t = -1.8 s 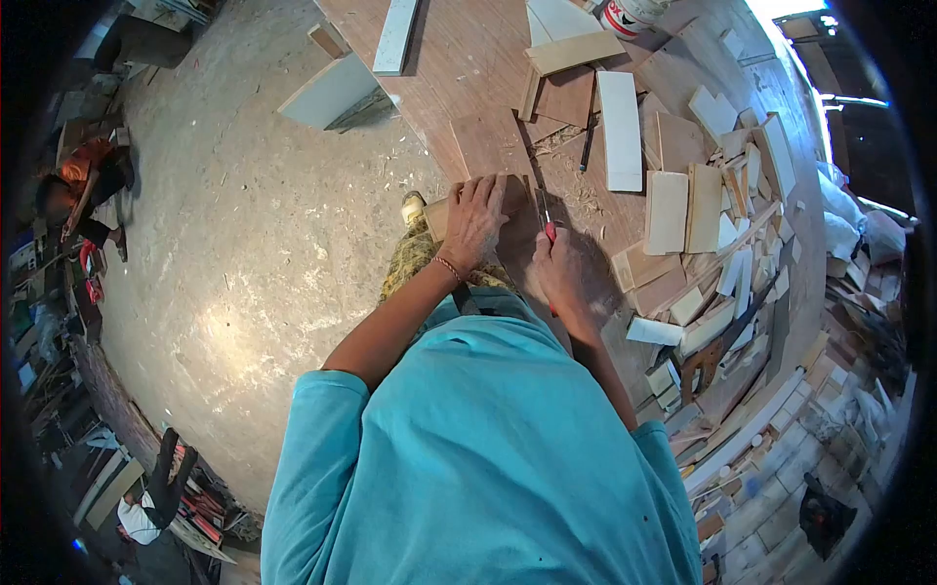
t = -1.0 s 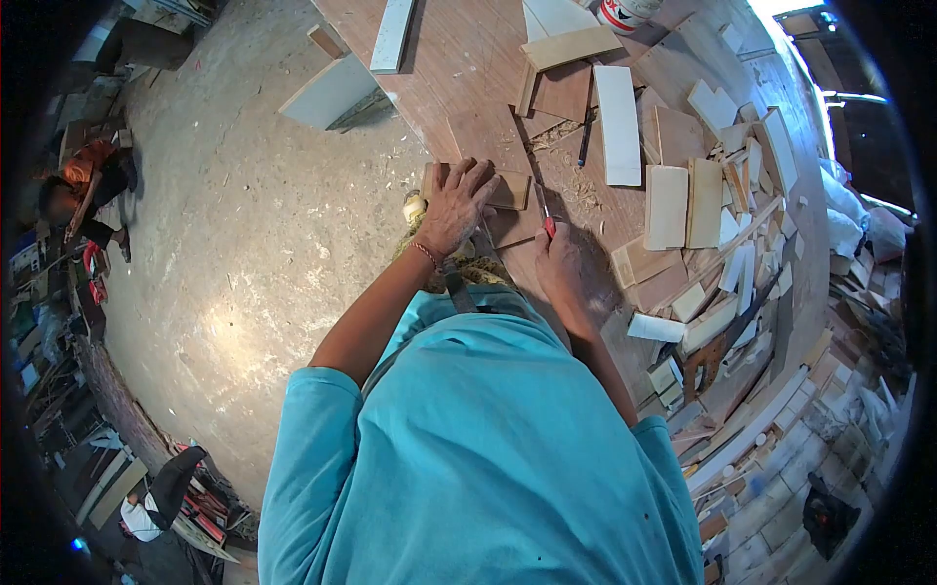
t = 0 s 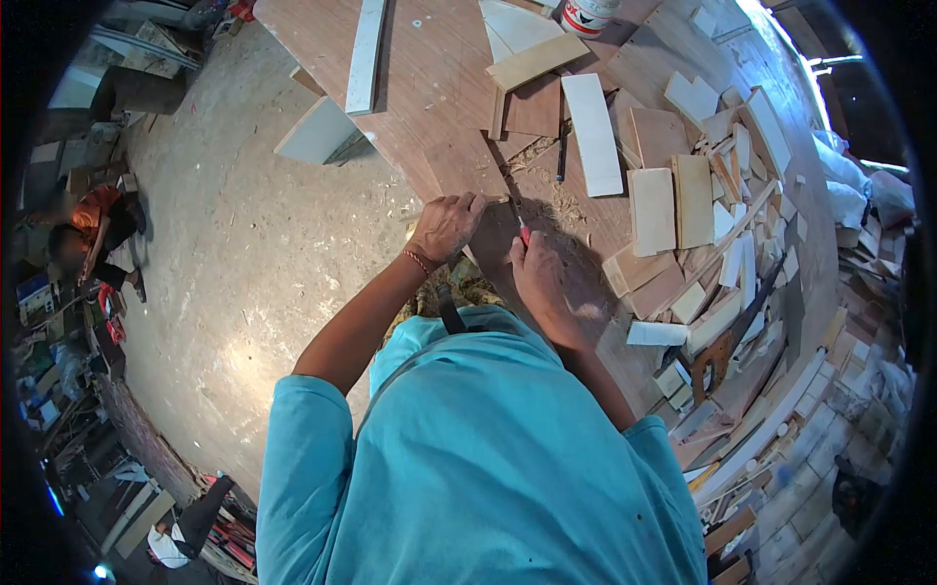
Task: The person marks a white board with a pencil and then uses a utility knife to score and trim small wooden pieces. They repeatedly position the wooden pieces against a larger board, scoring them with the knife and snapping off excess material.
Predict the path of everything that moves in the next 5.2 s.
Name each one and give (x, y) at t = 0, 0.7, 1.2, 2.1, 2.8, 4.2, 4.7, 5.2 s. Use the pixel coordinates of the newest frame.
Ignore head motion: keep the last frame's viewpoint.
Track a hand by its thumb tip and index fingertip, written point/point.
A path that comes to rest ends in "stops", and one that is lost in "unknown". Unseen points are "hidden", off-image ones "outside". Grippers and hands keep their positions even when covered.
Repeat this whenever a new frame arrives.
red utility knife: (526, 234) (519, 221) (518, 221) (518, 222) (516, 223) (542, 215) (519, 220) (516, 223)
left hand: (470, 215)/(484, 196) (466, 212)/(478, 196) (467, 213)/(476, 195) (464, 210)/(473, 193) (468, 208)/(475, 194) (459, 218)/(457, 202) (462, 210)/(469, 196) (463, 216)/(469, 197)
right hand: (515, 240)/(530, 245) (515, 227)/(526, 230) (512, 228)/(523, 230) (515, 235)/(521, 238) (511, 232)/(519, 232) (521, 214)/(529, 210) (514, 227)/(526, 234) (510, 229)/(519, 237)

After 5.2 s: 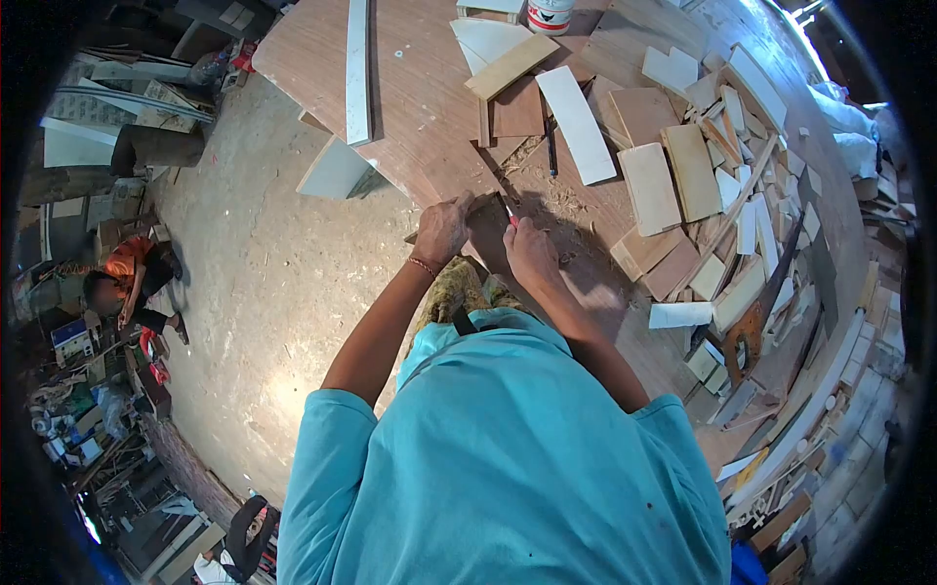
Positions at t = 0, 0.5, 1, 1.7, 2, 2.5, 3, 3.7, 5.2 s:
red utility knife: (514, 221) (514, 221) (522, 214) (526, 244) (525, 244) (519, 233) (522, 242) (519, 242) (526, 220)
left hand: (463, 221)/(465, 203) (459, 219)/(465, 201) (473, 220)/(480, 203) (477, 245)/(478, 220) (474, 239)/(472, 221) (474, 239)/(479, 216) (478, 239)/(472, 223) (479, 240)/(472, 222) (461, 216)/(464, 202)
right hand: (508, 227)/(520, 234) (508, 228)/(520, 234) (504, 214)/(511, 218) (521, 251)/(537, 256) (520, 249)/(533, 254) (515, 243)/(527, 240) (514, 250)/(527, 252) (514, 247)/(526, 247) (519, 225)/(531, 232)

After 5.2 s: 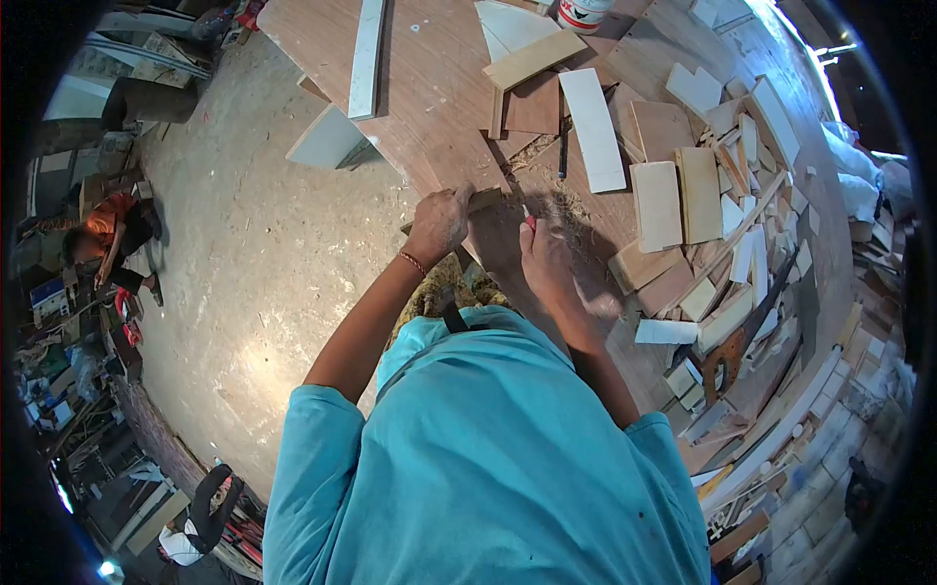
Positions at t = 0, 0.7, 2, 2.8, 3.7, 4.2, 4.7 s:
red utility knife: (530, 222) (521, 225) (518, 221) (518, 223) (521, 224) (533, 233) (528, 246)
small rectangular wooden piece: (454, 209) (455, 211) (455, 215) (455, 213) (453, 209) (477, 236) (460, 235)
left hand: (463, 210)/(468, 196) (466, 216)/(476, 199) (468, 221)/(475, 201) (465, 217)/(476, 197) (463, 205)/(470, 192) (484, 242)/(484, 198) (469, 249)/(485, 221)
right hand: (523, 227)/(533, 235) (515, 230)/(526, 237) (513, 227)/(523, 233) (513, 228)/(520, 233) (517, 232)/(529, 234) (511, 228)/(517, 236) (525, 247)/(537, 257)

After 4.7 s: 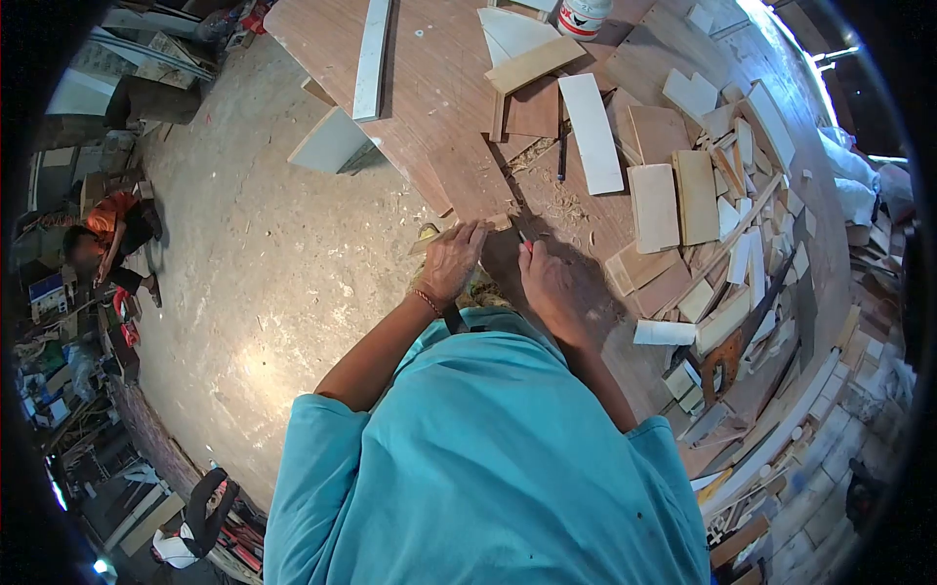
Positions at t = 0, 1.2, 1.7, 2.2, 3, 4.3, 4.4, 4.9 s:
red utility knife: (527, 246) (524, 245) (528, 249) (536, 229) (523, 234) (556, 226) (557, 218) (550, 199)
small rectangular wooden piece: (461, 234) (461, 227) (467, 244) (461, 213) (462, 222) (479, 206) stops
left hand: (470, 248)/(486, 220) (472, 242)/(481, 219) (482, 266)/(490, 232) (467, 218)/(463, 209) (468, 222)/(468, 217) (441, 216)/(443, 207) (428, 210)/(435, 209) (452, 233)/(446, 232)
right hand: (524, 247)/(536, 257) (514, 254)/(526, 256) (509, 240)/(517, 249) (523, 231)/(536, 241) (515, 242)/(526, 248) (534, 213)/(543, 214) (535, 207)/(545, 204) (527, 176)/(536, 185)

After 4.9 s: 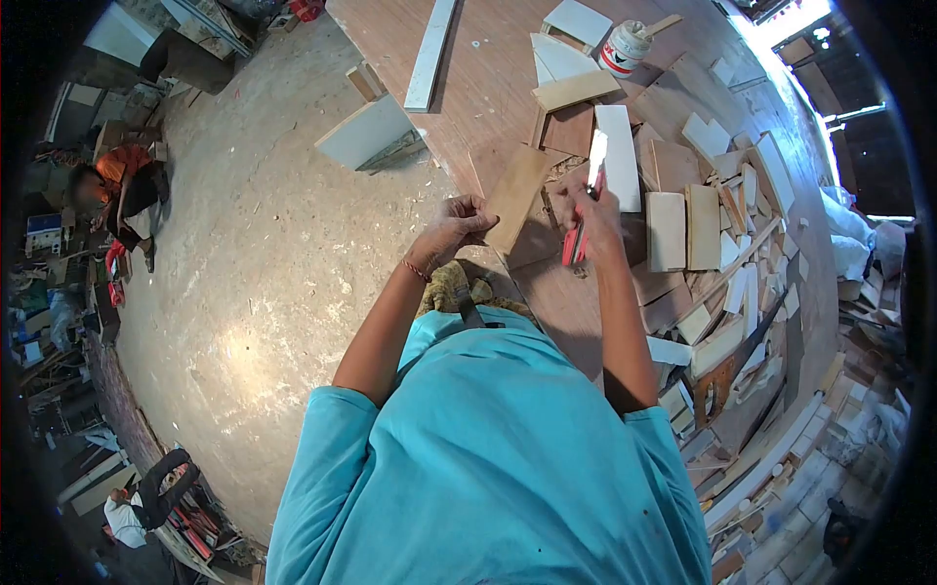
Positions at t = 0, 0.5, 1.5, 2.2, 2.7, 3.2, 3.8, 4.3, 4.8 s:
red utility knife: (587, 199) (561, 221) (552, 255) (550, 252) (548, 244) (553, 254) (544, 245) (551, 255) (546, 253)
small rectangular wooden piece: (515, 197) (496, 184) (488, 230) (489, 229) (488, 229) (487, 229) (486, 231) (486, 230) (490, 236)
left hand: (493, 217)/(487, 217) (499, 212)/(497, 203) (511, 244)/(516, 227) (511, 241)/(515, 224) (506, 242)/(519, 224) (511, 240)/(516, 226) (506, 242)/(516, 223) (502, 242)/(517, 223) (507, 251)/(515, 230)
right hand: (571, 175)/(575, 186) (538, 217)/(540, 214) (549, 260)/(559, 267) (546, 260)/(557, 258) (545, 249)/(552, 254) (547, 255)/(558, 261) (546, 254)/(551, 253) (545, 259)/(556, 265) (544, 255)/(552, 261)

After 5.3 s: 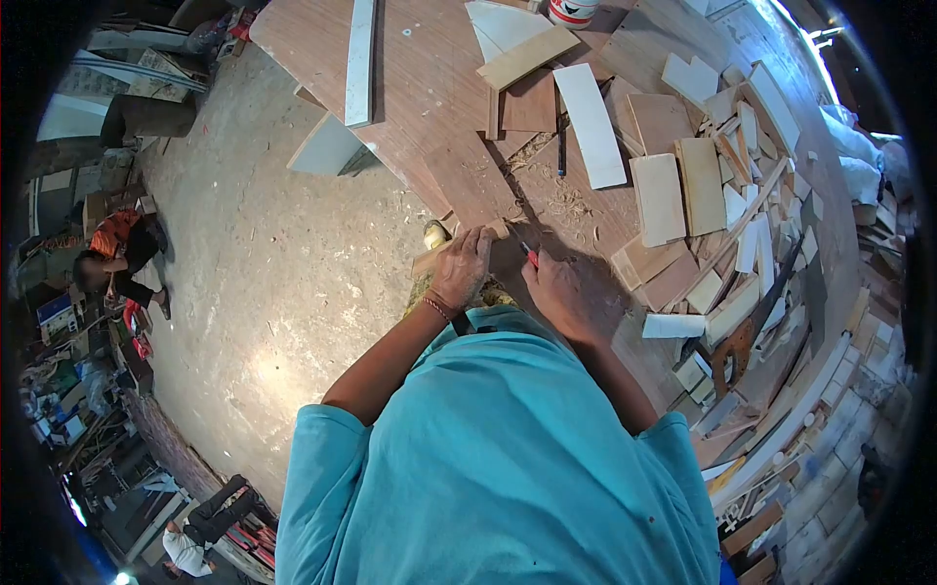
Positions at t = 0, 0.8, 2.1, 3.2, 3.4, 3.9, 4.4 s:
red utility knife: (533, 257) (520, 243) (521, 246) (523, 241) (526, 251) (519, 235) (533, 234)
right hand: (526, 260)/(538, 267) (522, 251)/(532, 251) (523, 252)/(531, 252) (524, 251)/(528, 254) (524, 259)/(534, 258) (519, 249)/(529, 247) (510, 228)/(517, 242)

